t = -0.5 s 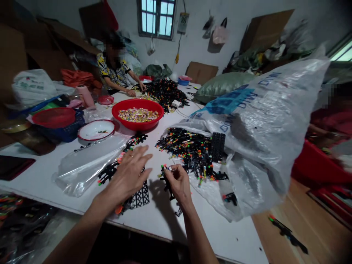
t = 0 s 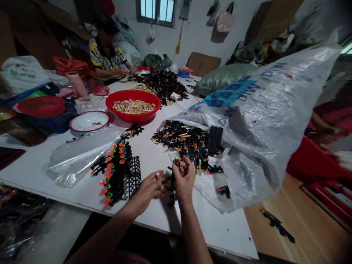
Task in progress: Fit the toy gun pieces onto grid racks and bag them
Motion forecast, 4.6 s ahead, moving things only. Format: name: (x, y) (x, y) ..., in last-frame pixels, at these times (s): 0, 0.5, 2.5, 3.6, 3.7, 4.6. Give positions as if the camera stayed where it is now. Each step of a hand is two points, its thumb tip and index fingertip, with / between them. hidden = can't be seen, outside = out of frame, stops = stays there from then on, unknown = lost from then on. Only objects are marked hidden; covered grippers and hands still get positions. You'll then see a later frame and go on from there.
small black toy gun: (177, 169) (175, 180) (151, 173) hidden hidden hidden
left hand: (163, 178)/(163, 171) (162, 182)/(164, 176) (142, 162)/(142, 164) (138, 165)/(135, 170) (139, 166)/(137, 170) (137, 161)/(137, 163)
right hand: (173, 166)/(181, 157) (168, 178)/(168, 181) (134, 176)/(134, 173) (135, 179)/(136, 178) (134, 178)/(135, 176) (168, 161)/(165, 159)

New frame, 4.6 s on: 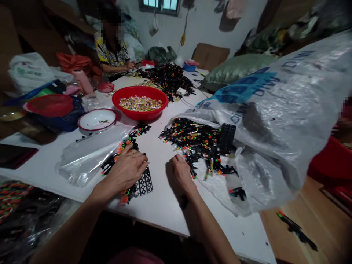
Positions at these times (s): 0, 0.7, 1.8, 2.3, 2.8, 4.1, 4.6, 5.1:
black grid rack with toy guns: (134, 178) (132, 179) (64, 171) (64, 171) (129, 182) (133, 176) (133, 167) (133, 165)
small black toy gun: hidden hidden hidden hidden (169, 168) (162, 184) hidden hidden
small black toy gun: hidden hidden hidden hidden (193, 160) (193, 160) (193, 160) (166, 158)
right hand: (178, 161)/(175, 159) (186, 156)/(186, 154) unknown

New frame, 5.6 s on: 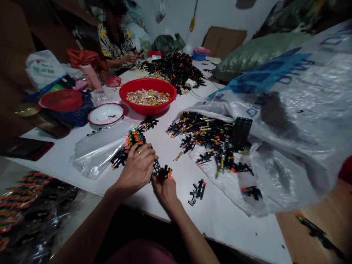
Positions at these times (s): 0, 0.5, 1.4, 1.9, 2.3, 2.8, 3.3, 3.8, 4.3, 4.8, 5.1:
black grid rack with toy guns: (140, 161) (140, 167) (144, 188) (144, 188) (144, 188) (144, 191) (142, 177) (141, 181) (140, 187) (140, 191) (140, 191)
small black toy gun: (188, 144) (188, 144) (175, 146) (174, 152) (174, 156) (160, 157) hidden hidden hidden hidden hidden
small black toy gun: hidden hidden hidden hidden hidden hidden (179, 121) (161, 143) (164, 147) stops
small black toy gun: hidden hidden hidden hidden hidden hidden hidden hidden (164, 129) (157, 159) (154, 161)
left hand: (154, 162)/(160, 160) (152, 185)/(161, 177) (147, 135)/(145, 132) outside unknown

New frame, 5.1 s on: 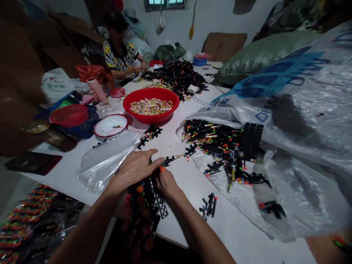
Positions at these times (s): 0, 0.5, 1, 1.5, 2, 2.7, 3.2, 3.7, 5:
black grid rack with toy guns: (144, 209) (141, 209) (141, 208) (142, 203) (141, 208) (139, 194) (142, 182) (142, 180) (137, 208)
small black toy gun: (170, 160) (170, 160) (170, 160) (170, 160) (165, 176) hidden hidden hidden hidden
left hand: (161, 157)/(156, 150) (162, 157)/(155, 149) (158, 157)/(150, 150) (157, 153)/(152, 152) (158, 161)/(153, 164) (160, 159)/(155, 152) (154, 159)/(156, 155) (153, 159)/(156, 156) (146, 162)/(148, 160)
right hand: (157, 175)/(152, 171) (156, 175)/(153, 171) (154, 174)/(153, 173) (174, 157)/(172, 156) (156, 177)/(158, 181) (154, 177)/(151, 168) (196, 135)/(190, 131) unknown

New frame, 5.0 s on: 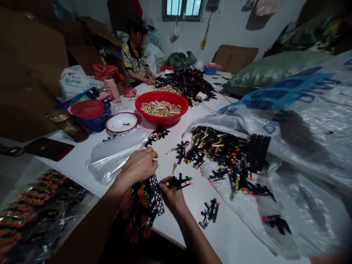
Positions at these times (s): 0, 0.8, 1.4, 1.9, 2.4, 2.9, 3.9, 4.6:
black grid rack with toy guns: (143, 202) (141, 198) (141, 199) (142, 196) (141, 193) (140, 190) (137, 187) (139, 187)
left hand: (155, 159)/(157, 158) (157, 161)/(157, 157) (159, 164)/(160, 156) (165, 169)/(157, 174) (161, 164)/(157, 166) (160, 165)/(156, 168) (163, 170)/(160, 161) (164, 174)/(159, 173)

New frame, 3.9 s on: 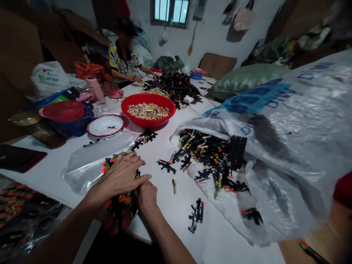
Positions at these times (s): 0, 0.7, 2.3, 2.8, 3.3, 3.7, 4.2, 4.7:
black grid rack with toy guns: (122, 197) (123, 196) (122, 193) (122, 193) (122, 190) (118, 193) (120, 193) (121, 186)
small black toy gun: hidden hidden (169, 154) (172, 158) (162, 188) (149, 199) (145, 209) hidden
left hand: (149, 176)/(146, 167) (149, 181)/(145, 180) unknown
right hand: (140, 191)/(139, 186) (158, 181)/(161, 178) (176, 167)/(170, 167) (177, 165)/(176, 163) (144, 194)/(144, 192) (142, 200)/(140, 196) (141, 207)/(141, 197) (216, 177)/(214, 171)

